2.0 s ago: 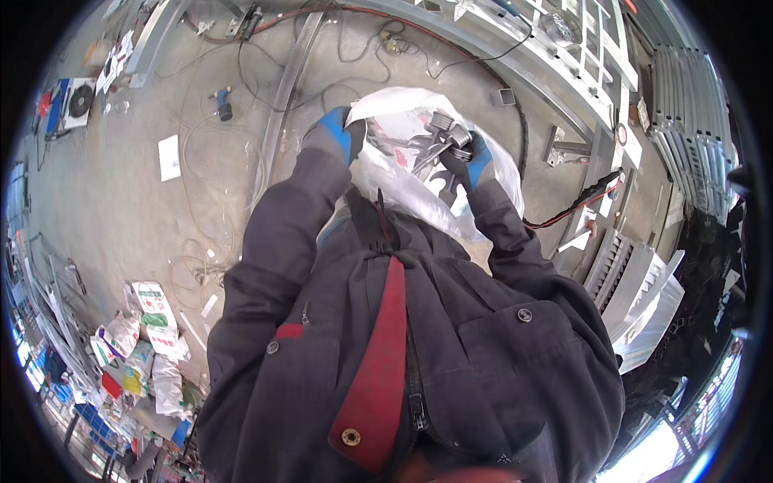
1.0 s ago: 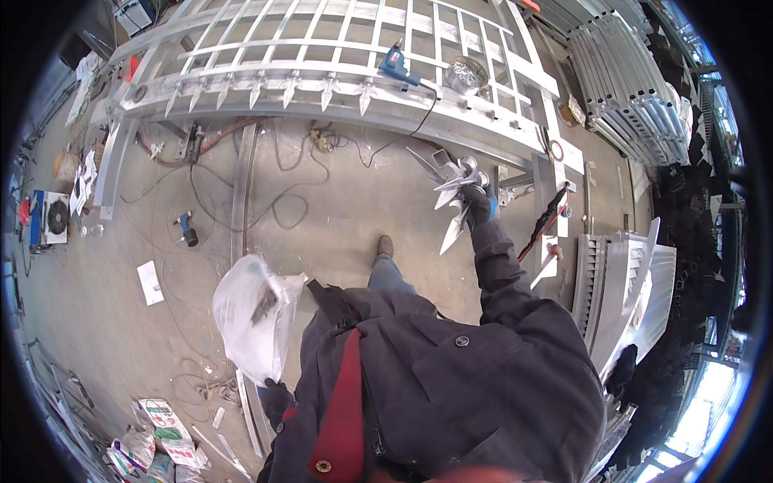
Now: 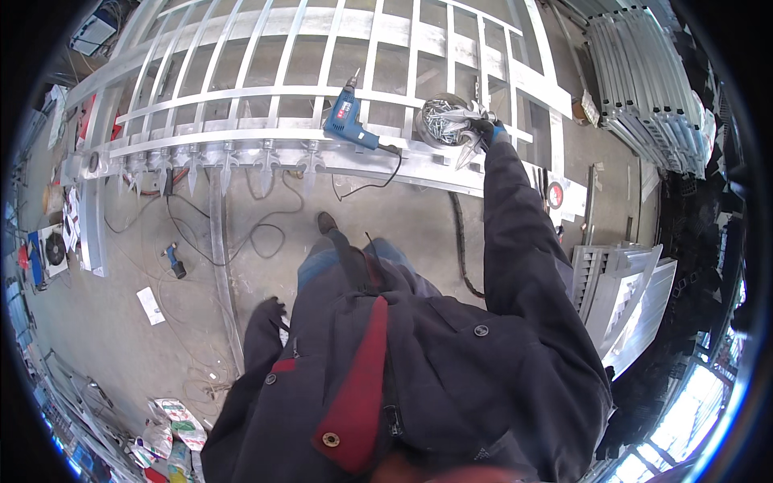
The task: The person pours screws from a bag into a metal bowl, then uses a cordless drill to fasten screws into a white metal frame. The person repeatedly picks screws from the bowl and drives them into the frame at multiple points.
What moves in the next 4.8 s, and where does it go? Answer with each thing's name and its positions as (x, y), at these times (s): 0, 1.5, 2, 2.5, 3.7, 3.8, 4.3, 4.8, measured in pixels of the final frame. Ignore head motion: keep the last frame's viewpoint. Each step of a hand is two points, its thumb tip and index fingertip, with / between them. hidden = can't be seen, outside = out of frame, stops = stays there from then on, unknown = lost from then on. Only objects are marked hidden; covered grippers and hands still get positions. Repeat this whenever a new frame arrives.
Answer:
bunch of silver spear finials: (465, 123) (449, 123) (451, 123) (437, 135) (511, 166) (508, 165) (525, 148) (525, 148)
metal bowl of screws: (444, 120) (444, 120) (446, 116) (436, 127) (511, 162) (509, 162) (522, 148) (522, 148)
silver spear finial: hidden hidden (427, 150) (343, 107) (349, 172) (346, 174) (339, 190) (338, 190)
left hand: (281, 298)/(284, 298) (429, 152)/(428, 136) (428, 133)/(424, 130) (344, 113)/(351, 116) (351, 179)/(351, 190) (348, 182)/(350, 194) (341, 199)/(345, 208) (338, 211)/(343, 209)
right hand: (474, 120)/(478, 117) (462, 127)/(465, 105) (460, 95)/(460, 95) (459, 134)/(460, 139) (523, 176)/(518, 184) (523, 173)/(518, 180) (483, 133)/(487, 125) (354, 151)/(362, 114)

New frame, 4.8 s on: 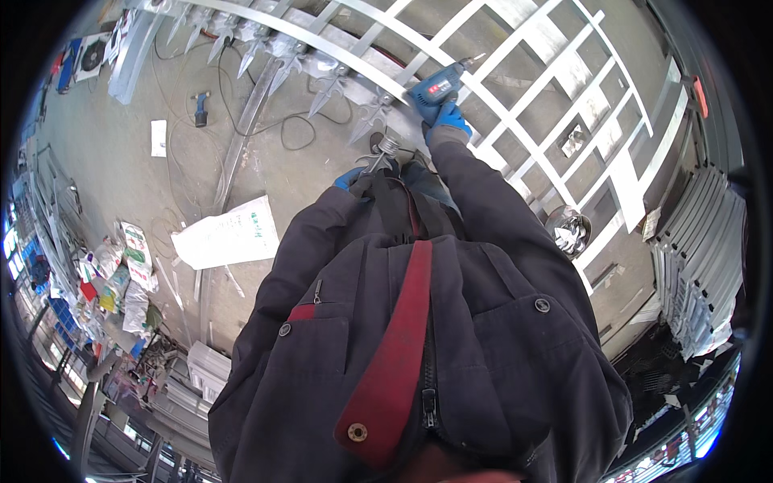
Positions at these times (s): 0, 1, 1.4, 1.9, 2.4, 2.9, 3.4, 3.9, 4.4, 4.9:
blue corded drill: (436, 93) (516, 164) (509, 177) (487, 165) (465, 153) (457, 156) (457, 155) (455, 159) (453, 159) (444, 150)
silver spear finial: (383, 155) (414, 150) (415, 150) (420, 149) (424, 149) (424, 146) (426, 149) stops
left hand: (370, 176)/(376, 174) (407, 162)/(403, 163) (405, 152)/(407, 159) (414, 149)/(416, 158) (419, 149)/(422, 160) (421, 150)/(423, 160) (422, 155)/(425, 160) (424, 159)/(425, 164) (422, 156)/(426, 164) (424, 163)/(425, 165)
right hand: (422, 125)/(455, 96) (514, 201)/(519, 180) (517, 209)/(520, 172) (496, 192)/(501, 156) (472, 180)/(484, 143) (457, 185)/(477, 148) (461, 187)/(477, 148) (460, 193)/(475, 149) (457, 192)/(473, 149) (453, 179)/(462, 136)

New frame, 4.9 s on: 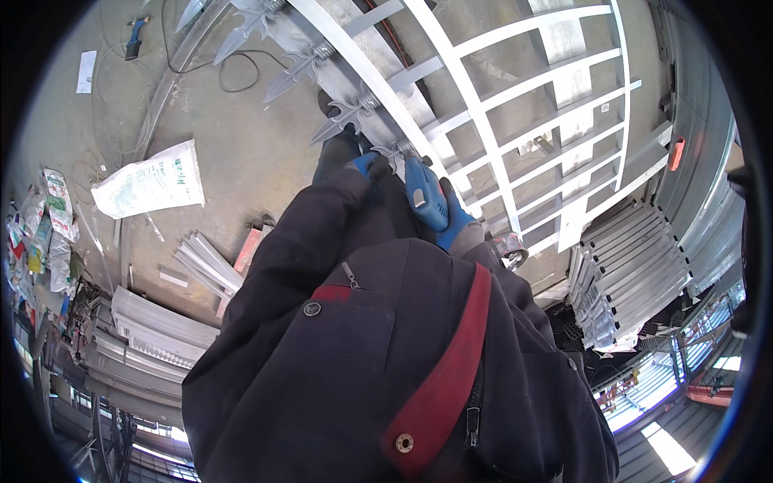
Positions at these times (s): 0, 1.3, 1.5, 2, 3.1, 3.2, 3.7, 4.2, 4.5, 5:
blue corded drill: (424, 193) (476, 181) stops
silver spear finial: (391, 153) (410, 173) (416, 174) (418, 175) (417, 179) (417, 176) (406, 172) stops
left hand: (385, 164)/(384, 162) (345, 129)/(343, 139) (343, 126)/(343, 140) (344, 127)/(343, 140) (366, 139)/(361, 148) (365, 139)/(362, 148) (372, 145)/(367, 145) (384, 152)/(377, 158) (383, 156)/(380, 158) (350, 139)/(347, 131)
right hand: (422, 223)/(445, 173) (439, 200)/(470, 185) (474, 227)/(488, 220) (509, 234)/(506, 236) (523, 241)/(520, 243) (510, 235)/(510, 232) (435, 186)/(438, 183) (412, 153)/(418, 146) (398, 152)/(408, 139) (468, 257)/(473, 252)

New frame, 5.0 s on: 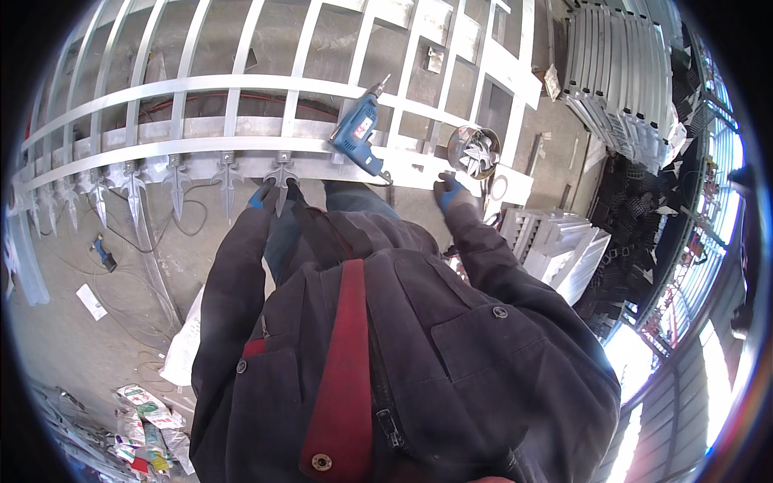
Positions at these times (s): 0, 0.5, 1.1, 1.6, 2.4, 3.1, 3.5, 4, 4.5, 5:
silver spear finial: hidden hidden (469, 165) (487, 159) (494, 162) (499, 165) (487, 165) (464, 174) (351, 201) (332, 211)
left hand: (274, 188)/(272, 185) (256, 231)/(252, 230) (452, 164)/(445, 143) (472, 160)/(468, 167) (483, 177)/(477, 168) (488, 161)/(487, 187) (468, 162)/(466, 181) (452, 183)/(467, 205) (355, 217)/(361, 225) (342, 228)/(337, 221)
right hand: (435, 183)/(440, 176) (483, 165)/(484, 147) (496, 154)/(484, 151) (520, 139)/(488, 129) (524, 133)/(495, 144) (535, 128)/(512, 146) (526, 132)/(506, 148) (485, 138)/(458, 150) (365, 171)/(374, 130) (351, 163)/(368, 124)

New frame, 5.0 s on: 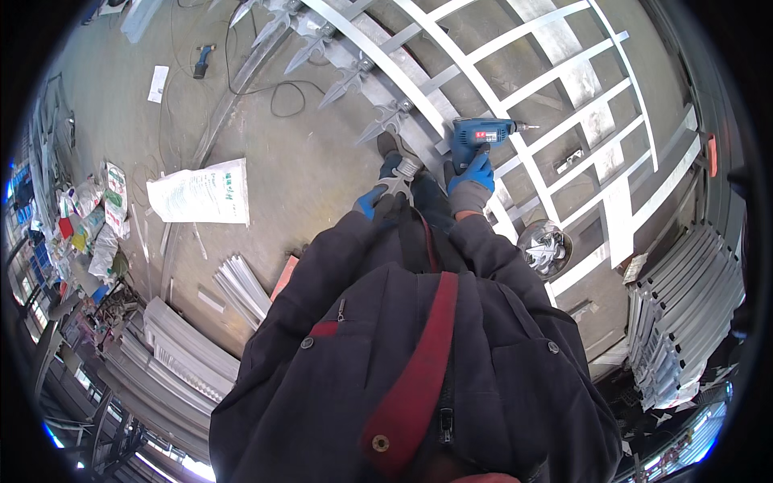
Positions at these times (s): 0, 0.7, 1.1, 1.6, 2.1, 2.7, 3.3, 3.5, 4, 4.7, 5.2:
blue corded drill: (478, 136) (483, 139) (515, 156) (507, 197) (518, 213) (481, 198) (470, 191) (468, 192) (460, 191) (463, 189) (466, 193)
silver spear finial: (399, 182) (423, 167) (426, 165) (426, 163) (423, 163) (431, 163) (433, 163) (433, 163) (433, 165) (435, 170) (435, 172)
left hand: (394, 201)/(395, 195) (415, 178)/(416, 173) (415, 175)/(416, 169) (417, 169)/(414, 166) (422, 166)/(419, 169) (425, 166)/(424, 167) (429, 170)/(427, 174) (429, 169)/(426, 176) (428, 171)/(424, 175) (429, 177)/(424, 174) (429, 180)/(422, 177)
right hand: (448, 163)/(489, 146) (455, 160)/(498, 149) (504, 191)/(534, 163) (503, 238)/(531, 198) (508, 262)/(528, 224) (485, 231)/(496, 197) (461, 217)/(489, 189) (459, 217)/(488, 187) (455, 219)/(483, 182) stops

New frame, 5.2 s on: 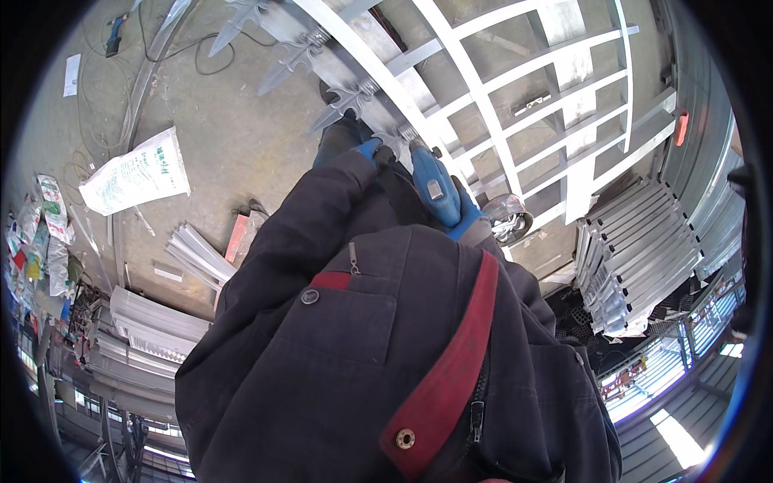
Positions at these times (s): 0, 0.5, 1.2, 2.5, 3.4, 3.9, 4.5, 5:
blue corded drill: (435, 185) (432, 176) (439, 203) (475, 167) stops
silver spear finial: (394, 140) (395, 141) (394, 142) (352, 117) (360, 121) (356, 118) (378, 128) (386, 127)
left hand: (388, 151)/(379, 145) (389, 153)/(382, 144) (390, 152)/(383, 146) (356, 125)/(350, 127) (361, 128)/(357, 131) (355, 126)/(350, 127) (376, 136)/(372, 139) (382, 139)/(377, 137)
right hand: (426, 223)/(453, 173) (426, 212)/(456, 163) (449, 236)/(464, 176) (477, 217)/(487, 206) (506, 201)/(509, 201) (503, 204)/(507, 202) (490, 189)/(492, 182) (418, 131)/(419, 127)

